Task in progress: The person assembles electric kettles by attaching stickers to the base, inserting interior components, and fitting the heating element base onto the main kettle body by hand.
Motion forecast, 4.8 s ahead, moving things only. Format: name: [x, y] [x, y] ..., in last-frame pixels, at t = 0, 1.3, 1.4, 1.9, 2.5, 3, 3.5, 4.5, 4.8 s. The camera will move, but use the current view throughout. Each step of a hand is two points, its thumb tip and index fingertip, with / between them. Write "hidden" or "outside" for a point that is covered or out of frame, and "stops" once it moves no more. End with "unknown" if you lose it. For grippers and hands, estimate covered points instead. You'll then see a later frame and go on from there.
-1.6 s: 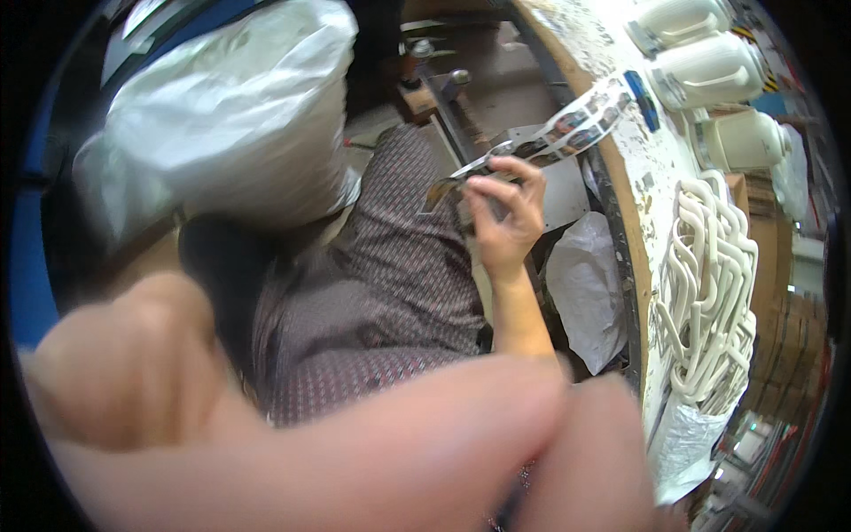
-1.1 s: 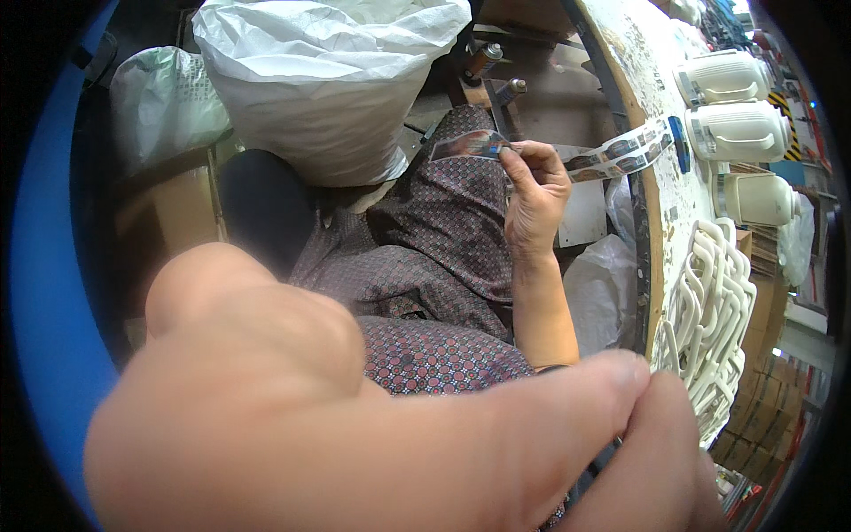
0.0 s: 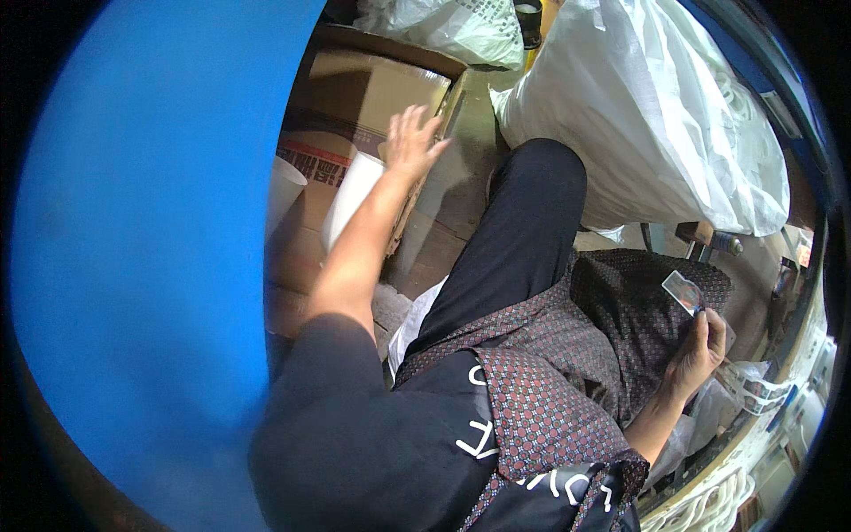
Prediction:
cream kettle body: [351, 202] [671, 263] [669, 273] [678, 316] [671, 312] [692, 279] [664, 408] [780, 399] [735, 260]
printed label sticker: [683, 293] [621, 370] [616, 375] [597, 351] [594, 347] hidden hidden hidden hidden
white plastic sprue piece: hidden hidden hidden hidden hidden hidden [772, 326] [788, 449] hidden
left hand: [441, 139]/[436, 122] [558, 294]/[606, 298] [560, 293]/[610, 293] [580, 341]/[571, 334] [575, 334]/[559, 334] [580, 319]/[570, 259] [780, 395]/[812, 199] [671, 391]/[771, 238] [662, 304]/[697, 231]
right hand: [701, 317]/[706, 308] [618, 404]/[635, 411] [641, 388]/[651, 385] [618, 364]/[623, 360] [613, 357]/[622, 359] [602, 294]/[684, 275] [737, 364]/[769, 306] unknown

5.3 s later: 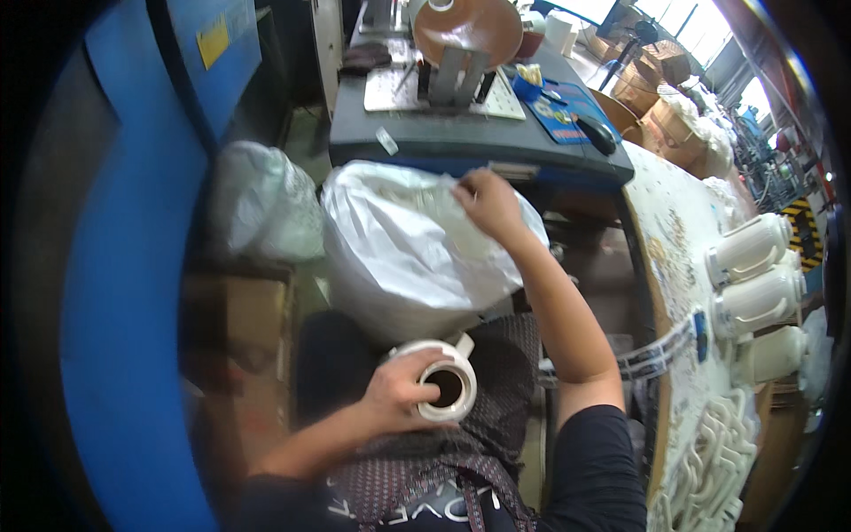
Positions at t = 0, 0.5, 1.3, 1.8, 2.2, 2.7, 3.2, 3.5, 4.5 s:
cream kettle body: [436, 382] [511, 441] [491, 447] [463, 449] [458, 441] [485, 448] [475, 318] [647, 207] [462, 20]
cream kettle body: [465, 29] [465, 29] [465, 29] [465, 29] [465, 29] [465, 29] [465, 29] [465, 29] [336, 125]
translucent sealing ring: [452, 188] [545, 385] hidden hidden hidden hidden hidden hidden hidden
large white sack of rings: [419, 246] [419, 246] [419, 246] [432, 249] [426, 246] [460, 238] stops
left hand: [454, 423]/[425, 398] [496, 468]/[508, 376] [488, 464]/[529, 410] [412, 308]/[407, 298] [399, 341]/[396, 331] [469, 456]/[504, 405] [387, 128]/[403, 152] [489, 31]/[466, 12] [288, 202]/[286, 186]
right hand: [456, 192]/[463, 191] [534, 400]/[538, 383] [507, 454]/[492, 448] [490, 473]/[488, 466] [468, 448]/[488, 443] [489, 422]/[509, 414] [517, 397]/[562, 360] [670, 272]/[674, 254] [507, 60]/[512, 33]

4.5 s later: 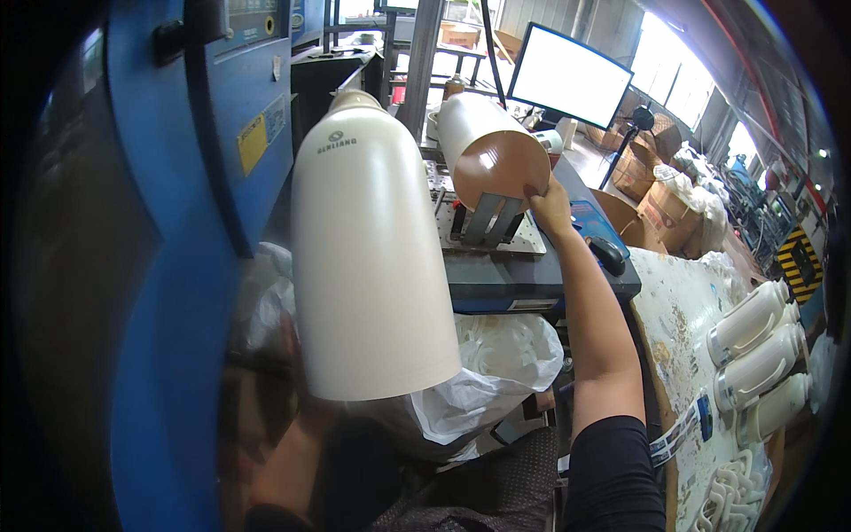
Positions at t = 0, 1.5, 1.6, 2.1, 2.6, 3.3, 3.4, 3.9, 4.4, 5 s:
cream kettle body: [489, 149] [507, 181] stops
cream kettle body: [370, 253] [467, 489] [466, 488] [440, 476] [432, 452] [434, 484] [435, 489] [498, 517] [476, 479] outside
round kettle base with chrome band: hidden hidden hidden hidden outside [560, 511] [560, 514] [566, 498] [584, 502] hidden
left hand: [328, 333]/[322, 312] [385, 387]/[408, 355] [382, 385]/[408, 356] [338, 393]/[361, 382] [285, 410]/[327, 388] [301, 438]/[333, 425] [298, 440]/[327, 427] [292, 461]/[324, 427] [282, 397]/[302, 378] outside

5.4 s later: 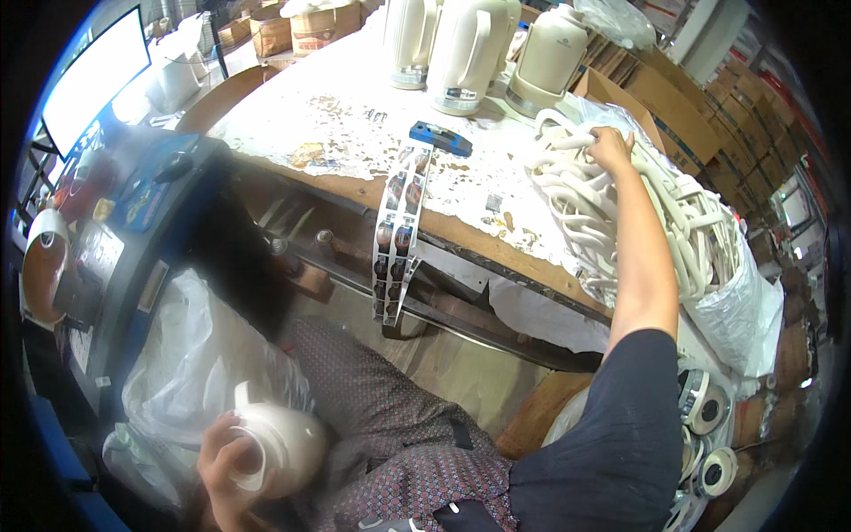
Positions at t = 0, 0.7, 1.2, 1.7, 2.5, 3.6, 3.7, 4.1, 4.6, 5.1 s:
cream kettle body: [273, 446] [272, 514] [242, 525] [259, 522] [250, 520] [398, 43] [392, 48] stops
U-shaped cream carry handle: [569, 136] outside [183, 390] [152, 429] [231, 466] hidden hidden hidden hidden hidden
left hand: [272, 469]/[246, 444] [303, 526]/[269, 526] outside [235, 515]/[200, 511] [256, 513]/[242, 498] [301, 433]/[303, 429] [307, 429]/[309, 425] [311, 434]/[310, 429] [308, 434]/[306, 429] [312, 429]/[308, 422]
right hand: [592, 145]/[593, 136] [301, 478]/[286, 455] [237, 417]/[264, 436] [229, 456]/[228, 453] outside/[281, 513] [382, 56]/[404, 54] [403, 77]/[418, 67] [428, 155]/[428, 148] [426, 155]/[430, 146] [433, 153]/[433, 145]

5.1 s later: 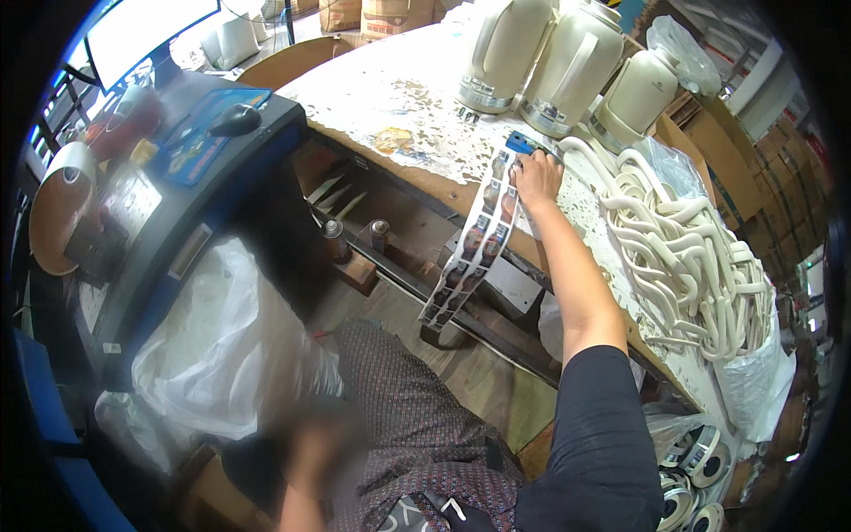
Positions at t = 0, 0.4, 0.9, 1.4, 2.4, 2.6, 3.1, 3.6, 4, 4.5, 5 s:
cream kettle body: outside outside outside outside [226, 481] [268, 429] [276, 436] [280, 437] [278, 433] [269, 483] outside
printed label sticker: [515, 173] [513, 169] [459, 246] [367, 375] [329, 528] outside [337, 512] [340, 511] [339, 505] hidden hidden
white plastic sprue piece: hidden hidden hidden hidden [99, 437] [148, 353] hidden hidden hidden hidden outside
left hand: [339, 429]/[336, 421] [331, 440]/[327, 432] [342, 437]/[336, 425] [259, 516]/[251, 515] [320, 528]/outside [328, 492]/[283, 493] [340, 514]/[330, 523] [333, 515]/[331, 526] [330, 510]/[322, 525] [204, 516]/[162, 461] outside/[234, 477]
right hand: [518, 169]/[519, 161] [503, 164]/[513, 153] [495, 172]/[499, 175] [421, 324]/[409, 319] [310, 510]/[269, 504] [360, 528]/outside [364, 489]/[364, 486] [366, 489]/[368, 486] [361, 475]/[366, 458] [358, 514]/[332, 481] outside

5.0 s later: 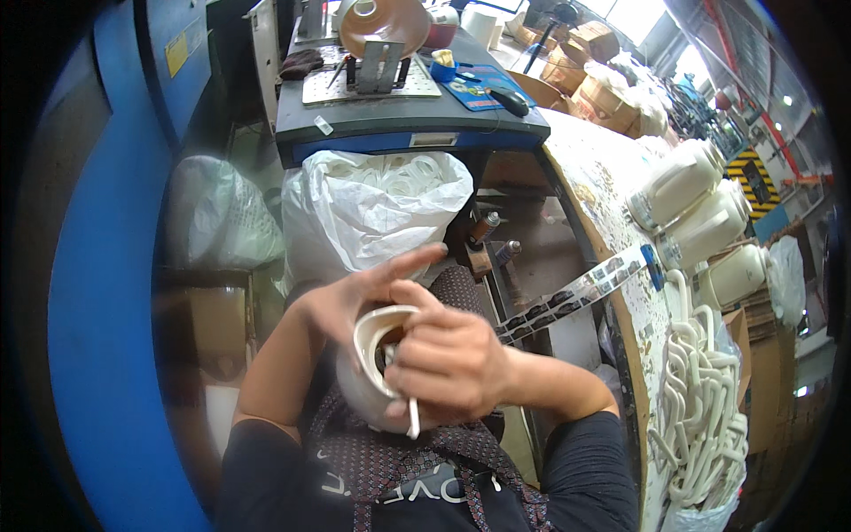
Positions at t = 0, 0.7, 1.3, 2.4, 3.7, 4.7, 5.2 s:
cream kettle body: [383, 21] [383, 21] [383, 21] hidden hidden [376, 27] [260, 63]
cream kettle body: [383, 366] [415, 341] [388, 337] [386, 338] [413, 339] outside [386, 19]
white plastic sprue piece: [411, 410] [415, 324] hidden hidden hidden hidden hidden
translucent sealing ring: hidden hidden [427, 159] [459, 318] hidden hidden hidden
left hand: [362, 385]/[437, 249] [418, 349]/[391, 273] [388, 335]/[361, 322] [400, 368]/[372, 343] [436, 373]/[402, 295] [344, 40]/[330, 24] [250, 148]/[241, 134]
right hand: [386, 398]/[408, 372] [435, 308]/[441, 294] [421, 172]/[434, 171] [446, 327]/[462, 322] [439, 376]/[425, 359] [499, 34]/[502, 34] [416, 39]/[421, 27]

